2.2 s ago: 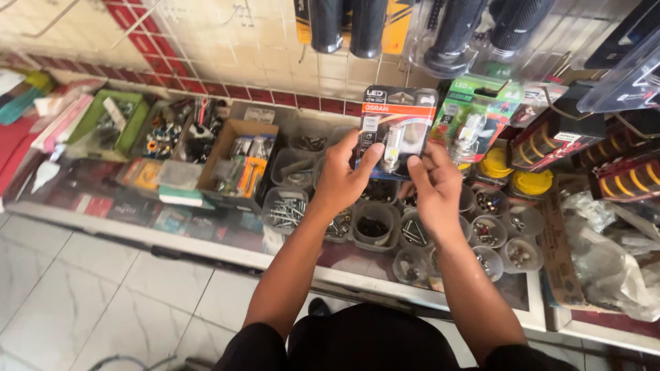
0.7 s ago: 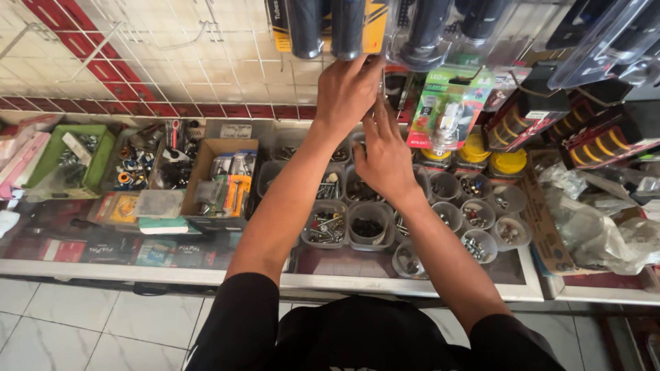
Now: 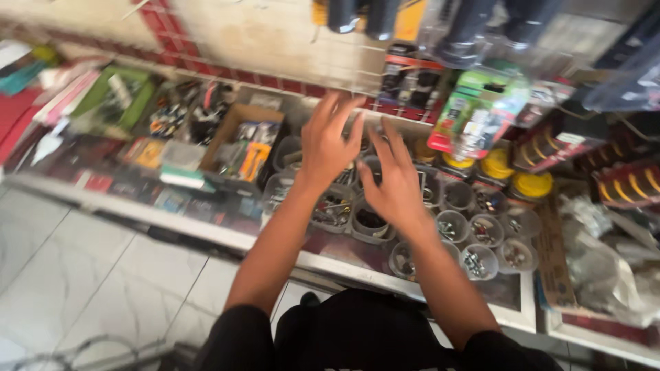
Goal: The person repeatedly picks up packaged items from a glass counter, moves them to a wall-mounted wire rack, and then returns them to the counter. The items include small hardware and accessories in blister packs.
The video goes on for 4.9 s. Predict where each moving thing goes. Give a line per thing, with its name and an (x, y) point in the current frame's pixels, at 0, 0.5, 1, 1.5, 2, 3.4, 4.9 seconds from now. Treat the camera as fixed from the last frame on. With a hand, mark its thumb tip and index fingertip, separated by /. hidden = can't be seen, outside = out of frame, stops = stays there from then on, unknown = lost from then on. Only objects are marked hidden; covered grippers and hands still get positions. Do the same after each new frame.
left hand: (362, 113)/(361, 98) (296, 349)/(292, 347) outside outside outside unknown
right hand: (362, 166)/(372, 129) (357, 349)/(345, 334) outside outside outside outside outside

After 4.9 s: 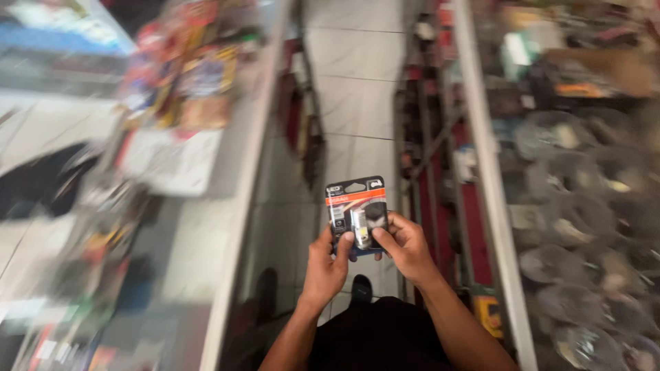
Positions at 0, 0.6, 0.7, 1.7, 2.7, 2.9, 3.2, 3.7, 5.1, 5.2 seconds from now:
Osram LED bulb blister pack: (357, 215) (566, 181) (581, 182) outside outside outside outside hidden hidden hidden
left hand: (351, 232)/(355, 227) (560, 177)/(564, 174) (573, 175)/(574, 175) outside outside outside (554, 102)/(547, 103) (362, 222)/(355, 223) (135, 174)/(117, 172) (95, 149)/(71, 153)
right hand: (375, 229)/(369, 230) (573, 199)/(565, 203) (593, 197)/(586, 197) outside outside (658, 70)/outside (527, 132)/(532, 121) (430, 203)/(431, 198) (163, 97)/(160, 98) (117, 74)/(111, 71)

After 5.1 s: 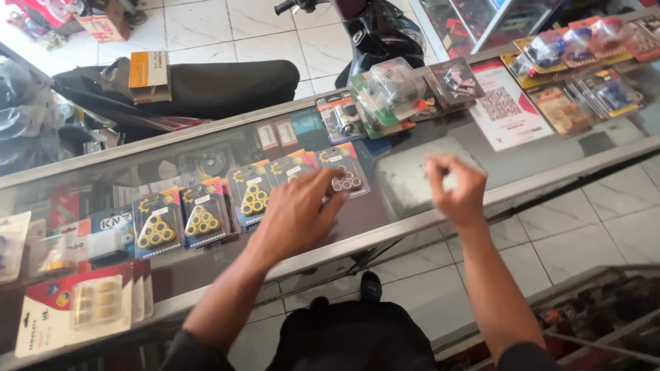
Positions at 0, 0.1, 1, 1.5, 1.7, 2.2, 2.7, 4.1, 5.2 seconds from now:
Osram LED bulb blister pack: (339, 116) (339, 116) (320, 81) (335, 73) (367, 78) (435, 207) (554, 350) hidden hidden
green-white-red blister pack marked HP: (391, 93) (391, 93) (361, 65) (387, 84) (390, 101) stops
left hand: (343, 196)/(340, 179) (353, 152)/(343, 136) (331, 93)/(299, 88) (340, 83)/(311, 74) (372, 99)/(343, 92) (422, 211)/(425, 207) (529, 337)/(525, 341) outside unknown
right hand: (432, 164)/(429, 162) (433, 118)/(433, 113) (346, 75)/(369, 44) (374, 84)/(399, 59) (404, 87)/(413, 72) (443, 208)/(432, 198) (556, 358)/(552, 340) outside unknown

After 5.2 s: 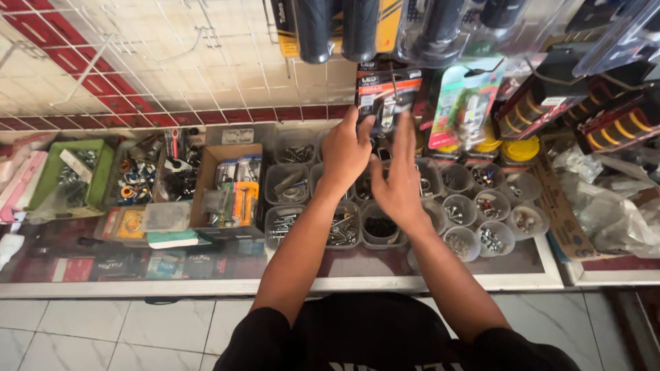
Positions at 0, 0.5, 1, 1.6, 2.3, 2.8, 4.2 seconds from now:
Osram LED bulb blister pack: (389, 101) (391, 97) (374, 72) stops
left hand: (371, 119)/(364, 111) (373, 122)/(354, 114) (334, 169)/(318, 163) outside outside outside unknown
right hand: (376, 158)/(407, 113) (372, 165)/(402, 112) (376, 207)/(390, 160) (354, 366)/(336, 351) outside outside unknown

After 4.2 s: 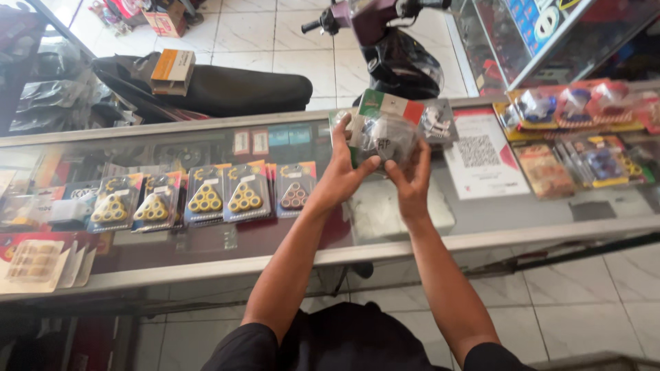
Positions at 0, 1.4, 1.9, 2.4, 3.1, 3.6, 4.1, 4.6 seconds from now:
green-white-red blister pack marked HP: (387, 131) outside outside outside outside hidden hidden hidden
left hand: (376, 160)/(346, 115) (449, 359)/(461, 369) outside outside outside unknown
right hand: (389, 163)/(412, 131) outside outside outside outside unknown

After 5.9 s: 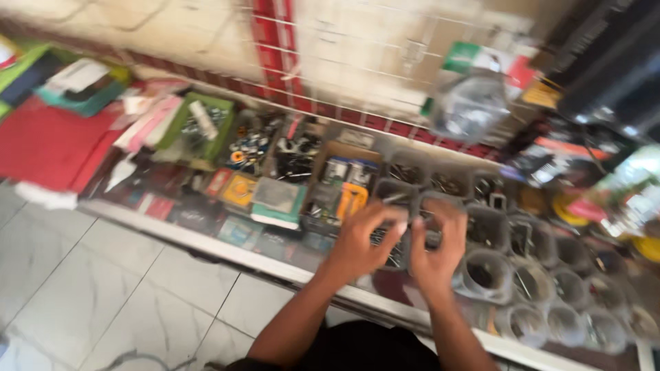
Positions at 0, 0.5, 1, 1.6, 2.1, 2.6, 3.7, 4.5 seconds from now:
left hand: (402, 225)/(400, 216) (316, 366)/(312, 365) outside outside outside unknown
right hand: (418, 219)/(426, 206) (344, 370)/(334, 361) outside outside outside unknown

